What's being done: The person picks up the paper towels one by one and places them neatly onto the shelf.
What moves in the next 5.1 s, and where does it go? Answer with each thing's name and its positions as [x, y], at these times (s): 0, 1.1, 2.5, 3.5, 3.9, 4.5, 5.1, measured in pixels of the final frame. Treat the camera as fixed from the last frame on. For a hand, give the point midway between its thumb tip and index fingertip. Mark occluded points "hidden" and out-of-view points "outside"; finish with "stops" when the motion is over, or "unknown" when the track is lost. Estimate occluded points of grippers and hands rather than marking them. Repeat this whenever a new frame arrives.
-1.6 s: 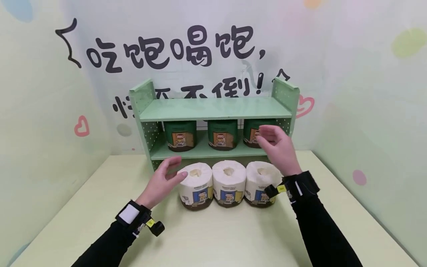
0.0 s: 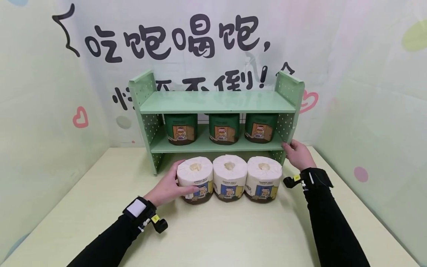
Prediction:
white toilet paper roll with cartoon wrapper: [195, 180] [194, 181] [205, 130] [220, 95] [224, 90] [234, 87] [249, 85]
left hand: [186, 173] [184, 175] [192, 121] [209, 84] [211, 83] [218, 83] [231, 82]

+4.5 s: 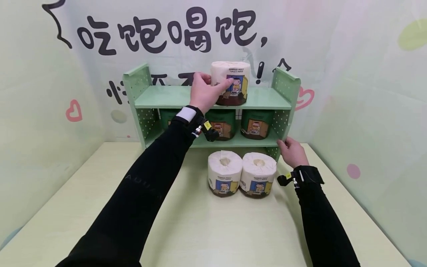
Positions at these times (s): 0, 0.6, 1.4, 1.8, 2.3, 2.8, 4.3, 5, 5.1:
white toilet paper roll with cartoon wrapper: [230, 83] [245, 81] [259, 81] stops
left hand: [214, 79] [227, 78] [241, 75] [238, 77] [234, 84] [222, 96] [209, 163] [214, 169] [214, 169]

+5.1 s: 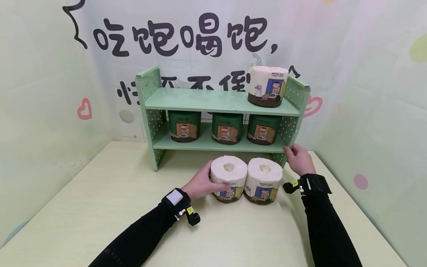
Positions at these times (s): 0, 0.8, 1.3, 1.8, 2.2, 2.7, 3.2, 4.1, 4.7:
white toilet paper roll with cartoon wrapper: [228, 179] [228, 180] [227, 181] [227, 182] [226, 178] [225, 175] [227, 172] [228, 135] [222, 102]
left hand: [220, 173] [219, 173] [220, 173] [218, 176] [217, 171] [216, 166] [217, 163] [216, 125] [211, 92]

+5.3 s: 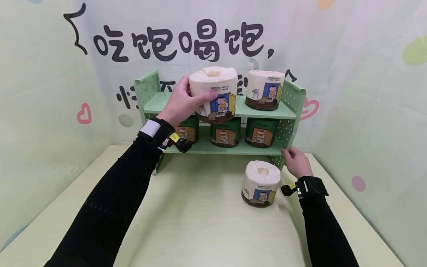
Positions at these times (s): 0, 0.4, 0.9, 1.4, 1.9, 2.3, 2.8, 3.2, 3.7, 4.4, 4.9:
white toilet paper roll with cartoon wrapper: [213, 95] [214, 96] [217, 93] [220, 89] [222, 89] stops
left hand: [203, 87] [204, 88] [204, 85] [206, 85] [207, 85] [208, 84] [211, 84] [223, 106] [235, 141] [242, 164] [247, 174]

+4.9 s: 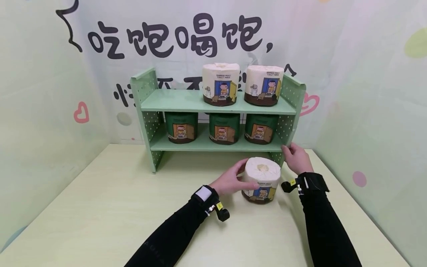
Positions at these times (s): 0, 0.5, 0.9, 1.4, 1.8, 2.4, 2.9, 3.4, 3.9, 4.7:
white toilet paper roll with cartoon wrapper: [261, 180] [259, 180] [258, 182] [256, 182] [255, 181] [250, 175] [247, 171] [243, 168] [233, 159] [212, 142]
left hand: [247, 171] [246, 171] [247, 174] [243, 175] [240, 173] [237, 165] [233, 159] [230, 154] [218, 146] [196, 128]

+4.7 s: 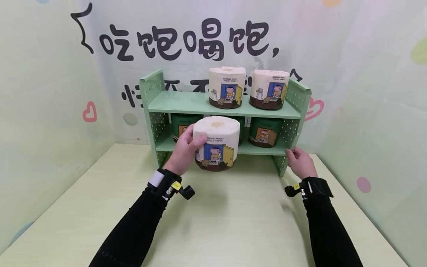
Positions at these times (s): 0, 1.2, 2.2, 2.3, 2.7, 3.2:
white toilet paper roll with cartoon wrapper: [217, 143] [183, 93] [182, 91] [182, 90] [183, 88] [183, 87]
left hand: [202, 129] [168, 78] stops

